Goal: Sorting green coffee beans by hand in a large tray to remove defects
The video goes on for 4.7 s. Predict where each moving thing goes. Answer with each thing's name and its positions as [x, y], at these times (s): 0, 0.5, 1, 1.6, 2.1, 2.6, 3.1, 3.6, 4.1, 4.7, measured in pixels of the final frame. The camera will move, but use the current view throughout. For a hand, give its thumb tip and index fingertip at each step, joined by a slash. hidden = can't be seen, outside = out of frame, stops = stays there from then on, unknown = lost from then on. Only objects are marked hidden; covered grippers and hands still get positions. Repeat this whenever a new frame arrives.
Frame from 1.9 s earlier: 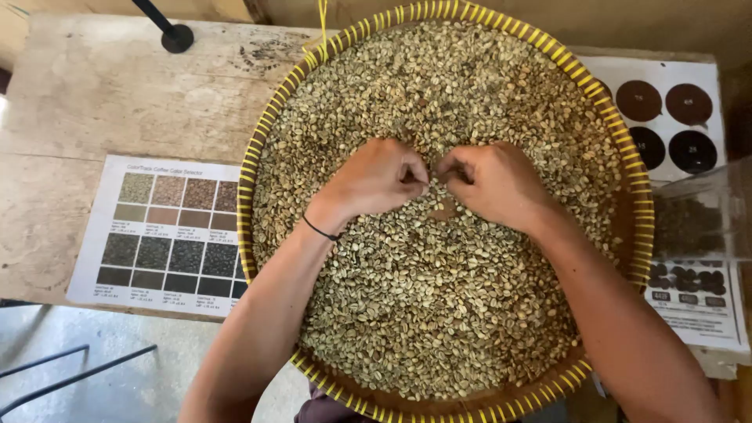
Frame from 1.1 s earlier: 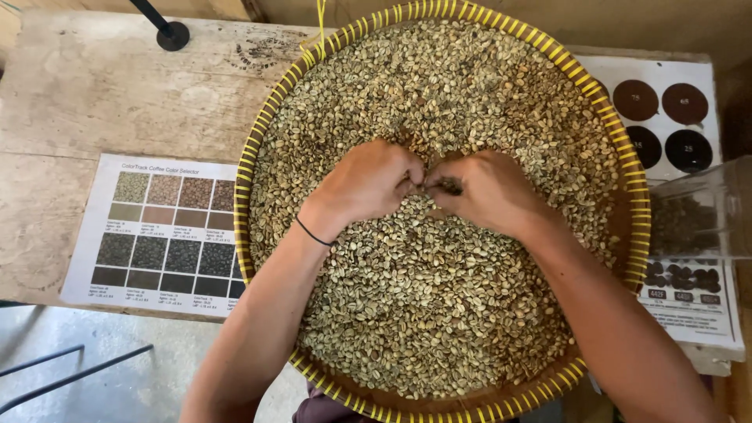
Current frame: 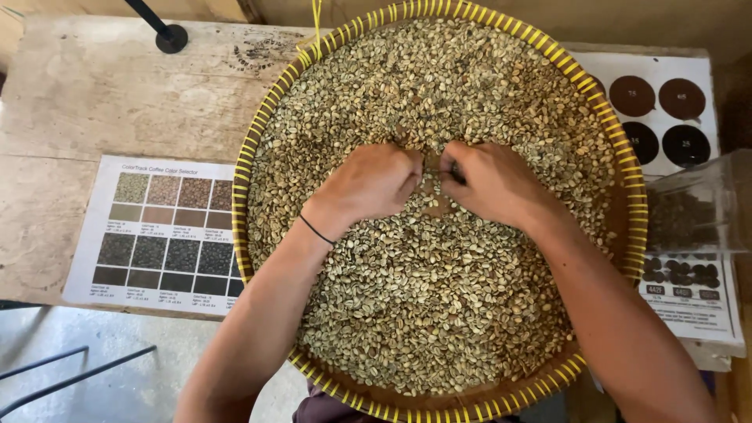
handful of dark defective coffee beans: hidden hidden hidden hidden [452, 168] [441, 176] [430, 184] [438, 178] hidden hidden
left hand: [407, 186]/[408, 189] [370, 100]/[371, 118] [373, 195]/[385, 198] [384, 209]/[386, 209] [385, 199]/[389, 198] [387, 203]/[383, 208] [404, 124]/[419, 127] [448, 135]/[463, 122] [431, 116]/[436, 97] [453, 177]/[440, 119]
right hand: [449, 186]/[451, 182] [397, 203]/[395, 205] [405, 206]/[404, 202] [435, 163]/[424, 167] [440, 153]/[434, 148] [439, 148]/[427, 166] [439, 129]/[402, 154] [472, 122]/[421, 143] [418, 197]/[469, 221] outside

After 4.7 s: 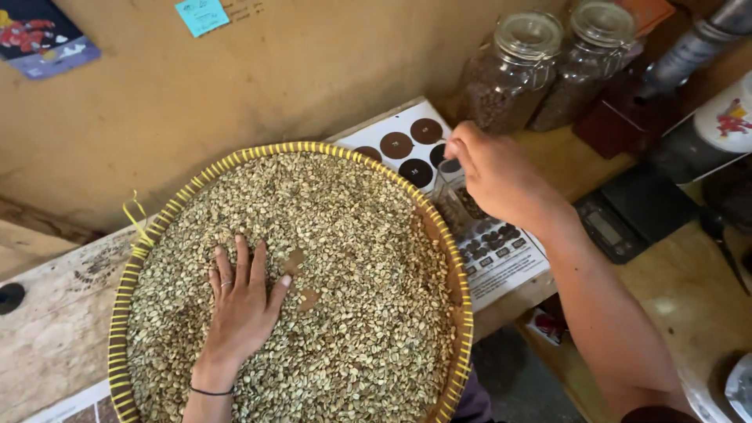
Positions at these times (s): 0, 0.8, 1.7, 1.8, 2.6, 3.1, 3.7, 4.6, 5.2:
left hand: [288, 275]/[260, 237] [267, 274]/[241, 245] [230, 263]/[229, 242] [239, 265]/[244, 248] [294, 283]/[300, 275] [316, 300]/[326, 288] [308, 291]/[321, 273] [247, 263]/[257, 282] [288, 276]/[299, 268]
right hand: [454, 147]/[452, 157] [368, 293]/[371, 247] [219, 419]/[204, 352] [249, 381]/[233, 357] [347, 265]/[347, 261] [360, 267]/[360, 258] [361, 268]/[355, 263] [368, 245]/[364, 240] [343, 248]/[343, 249]

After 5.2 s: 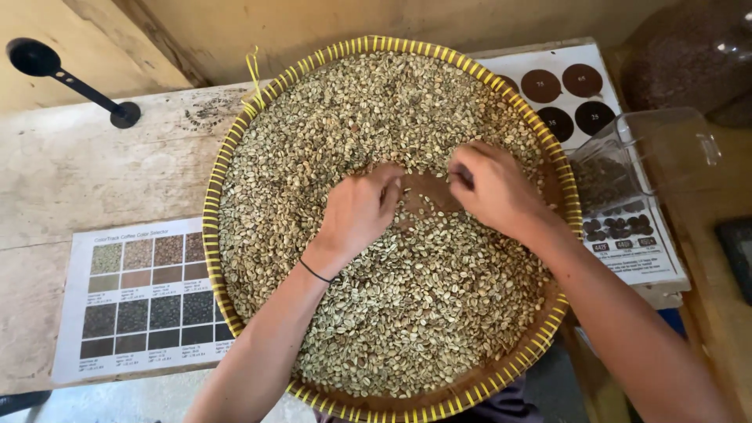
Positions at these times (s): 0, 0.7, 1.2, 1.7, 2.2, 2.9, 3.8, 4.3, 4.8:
left hand: [396, 185]/[406, 183] [388, 180]/[395, 172] [393, 177]/[398, 174] [355, 139]/[366, 149] [365, 150]/[380, 154] [389, 184]/[396, 182] [397, 189]/[390, 186] [382, 160]/[396, 174] [361, 140]/[371, 152]
right hand: [456, 179]/[455, 180] [425, 181]/[423, 174] [438, 142]/[433, 143] [429, 154]/[423, 168] [409, 178]/[399, 164] [413, 174]/[406, 169] [425, 167]/[418, 166] [434, 143]/[426, 149] [401, 180]/[397, 178]

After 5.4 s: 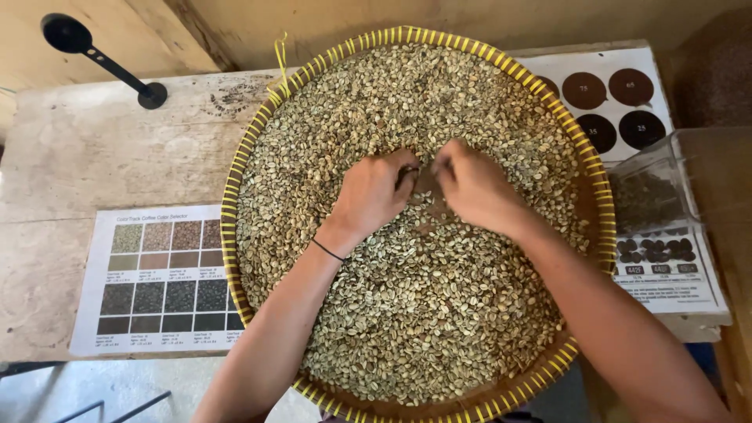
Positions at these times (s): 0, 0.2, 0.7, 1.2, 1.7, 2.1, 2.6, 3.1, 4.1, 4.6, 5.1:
left hand: [410, 183]/[415, 175] [415, 182]/[419, 176] [412, 182]/[416, 179] [422, 206]/[428, 205] [405, 206]/[411, 206] [418, 211]/[422, 208] [422, 216]/[419, 214] [424, 219]/[418, 214] [405, 194]/[422, 204] [422, 248]/[426, 241] [425, 252]/[423, 251]
right hand: [448, 179]/[442, 174] [467, 155]/[458, 153] [442, 179]/[440, 173] [457, 165]/[456, 165] [441, 211]/[443, 205] [447, 213]/[439, 204] [462, 210]/[453, 206] [460, 215]/[450, 206] [450, 222]/[454, 221] [456, 225]/[454, 220] [465, 216]/[462, 217]

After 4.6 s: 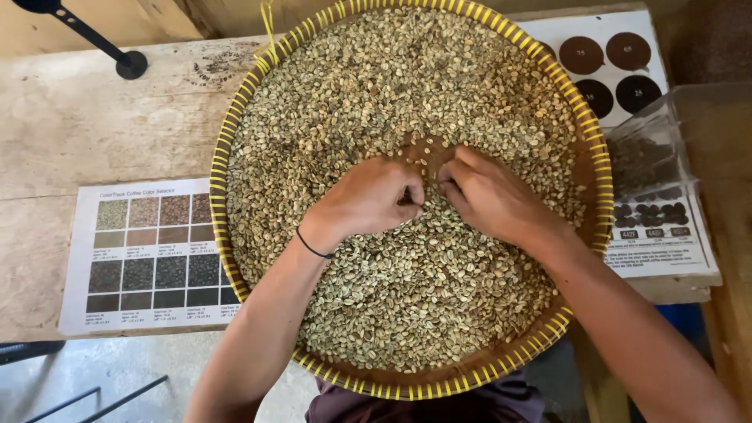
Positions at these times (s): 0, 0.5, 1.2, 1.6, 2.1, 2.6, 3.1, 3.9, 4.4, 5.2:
handful of dark defective coffee beans: hidden hidden [388, 156] [383, 162] hidden hidden hidden hidden hidden [356, 145]
left hand: [415, 213]/[419, 207] [418, 219]/[415, 218] [401, 133]/[403, 146] [400, 135]/[409, 141] [409, 168]/[421, 173] [384, 171]/[390, 165] [389, 185]/[394, 183] [392, 196]/[389, 194] [387, 186]/[383, 183] [359, 110]/[369, 123]
right hand: [449, 190]/[447, 185] [457, 180]/[455, 181] [435, 225]/[430, 229] [431, 212]/[424, 213] [483, 195]/[464, 202] [449, 208]/[447, 204] [417, 190]/[412, 187] [424, 193]/[420, 187] [419, 185]/[414, 179] [453, 149]/[425, 151]

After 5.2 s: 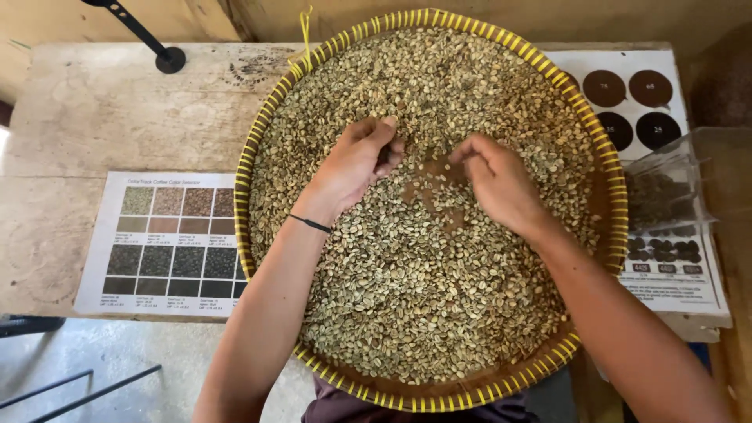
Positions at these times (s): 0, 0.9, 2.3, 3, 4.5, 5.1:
handful of dark defective coffee beans: [384, 155] [408, 163] hidden hidden hidden hidden
left hand: [391, 122]/[399, 136] [418, 134]/[433, 147] [494, 213]/[488, 161] [422, 160]/[390, 111] [463, 293]/[471, 302] [541, 367]/[579, 314]
right hand: [478, 168]/[450, 167] [438, 164]/[425, 174] outside/[725, 170] [449, 281]/[501, 219] [485, 365]/[507, 250] [523, 191]/[499, 168]

